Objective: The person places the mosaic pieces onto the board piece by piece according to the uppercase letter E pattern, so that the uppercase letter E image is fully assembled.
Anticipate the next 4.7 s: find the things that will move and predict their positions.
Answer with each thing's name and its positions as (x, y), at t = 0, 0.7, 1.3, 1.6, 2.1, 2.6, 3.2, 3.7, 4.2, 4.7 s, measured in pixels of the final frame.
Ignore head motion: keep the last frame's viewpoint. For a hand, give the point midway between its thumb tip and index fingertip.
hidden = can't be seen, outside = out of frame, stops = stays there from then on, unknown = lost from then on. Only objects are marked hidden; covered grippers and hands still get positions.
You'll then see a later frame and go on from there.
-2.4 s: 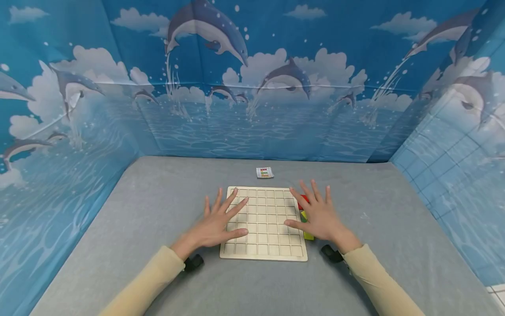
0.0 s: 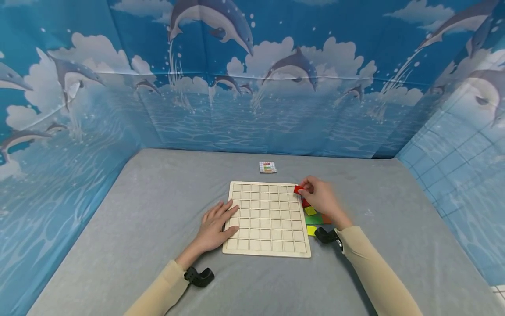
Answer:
red square tile: (298, 189) (262, 192) (255, 194) stops
right hand: (307, 191) (271, 191) (263, 193) (262, 194) (263, 194) (264, 196) (286, 194) (306, 202) (311, 202) (311, 201)

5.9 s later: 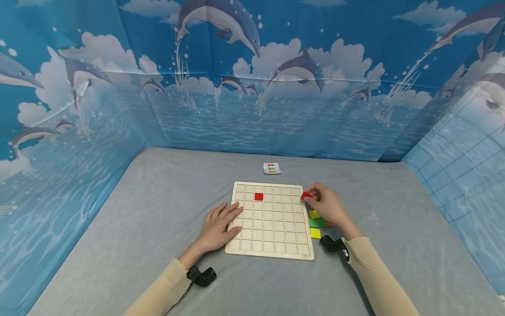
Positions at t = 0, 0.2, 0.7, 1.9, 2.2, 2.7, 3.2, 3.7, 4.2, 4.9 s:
red square tile: (307, 195) (298, 195) (280, 195) (268, 196) stops
right hand: (313, 197) (305, 196) (287, 196) (276, 195) (276, 197) (278, 198) (288, 200) (315, 201) (328, 208) (331, 209)

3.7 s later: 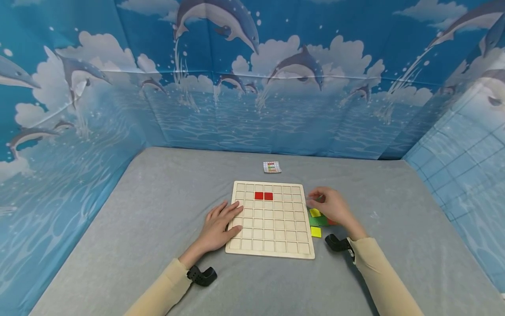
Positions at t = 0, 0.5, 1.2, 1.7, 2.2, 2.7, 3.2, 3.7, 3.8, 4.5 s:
red square tile: (322, 206) (322, 205) (323, 205) (321, 204) (303, 199) (281, 197) stops
right hand: (315, 200) (328, 206) (331, 208) (330, 205) (310, 200) (289, 195) (285, 195) (285, 195) (286, 195) (296, 198)

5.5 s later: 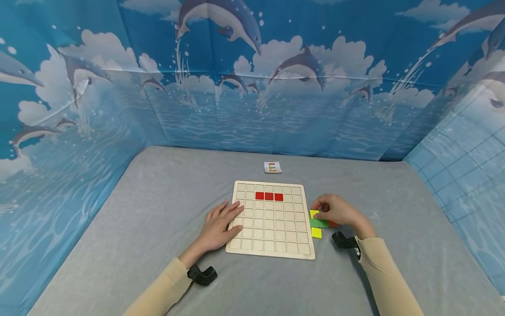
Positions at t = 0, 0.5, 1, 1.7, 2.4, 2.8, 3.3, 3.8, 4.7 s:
yellow square tile: (314, 214) (314, 214) (315, 213) (317, 211) (304, 205) (288, 204) (268, 204) (260, 203) (259, 204)
right hand: (320, 214) (321, 215) (321, 214) (323, 211) (311, 205) (297, 204) (277, 203) (269, 202) (268, 201)

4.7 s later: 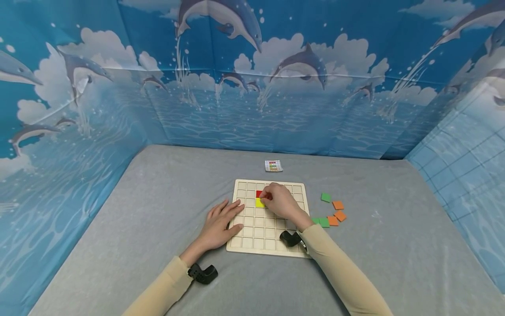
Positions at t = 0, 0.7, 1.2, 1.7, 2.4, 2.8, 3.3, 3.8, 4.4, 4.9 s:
green square tile: (315, 221) (315, 221) (315, 221) (315, 221) (316, 221) (316, 221) (317, 222) (314, 217) (287, 214) (265, 211)
right hand: (269, 200) (275, 204) (307, 210) (319, 221) (320, 224) (321, 223) (322, 225) (320, 218) (297, 215) (275, 211)

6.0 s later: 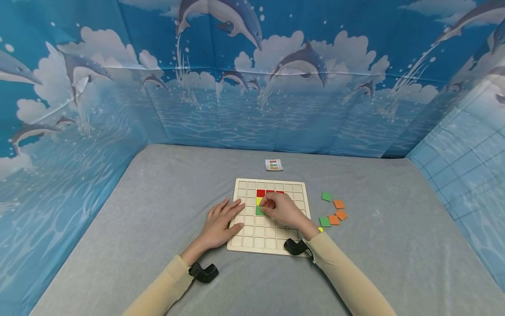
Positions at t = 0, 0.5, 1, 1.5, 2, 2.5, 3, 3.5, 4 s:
green square tile: (327, 197) (327, 197) (327, 197) (327, 197) (327, 197) (327, 196) (328, 196) (321, 198) (285, 204)
right hand: (268, 209) (270, 211) (279, 210) (311, 198) (330, 195) (335, 196) (336, 197) (328, 199) (293, 205)

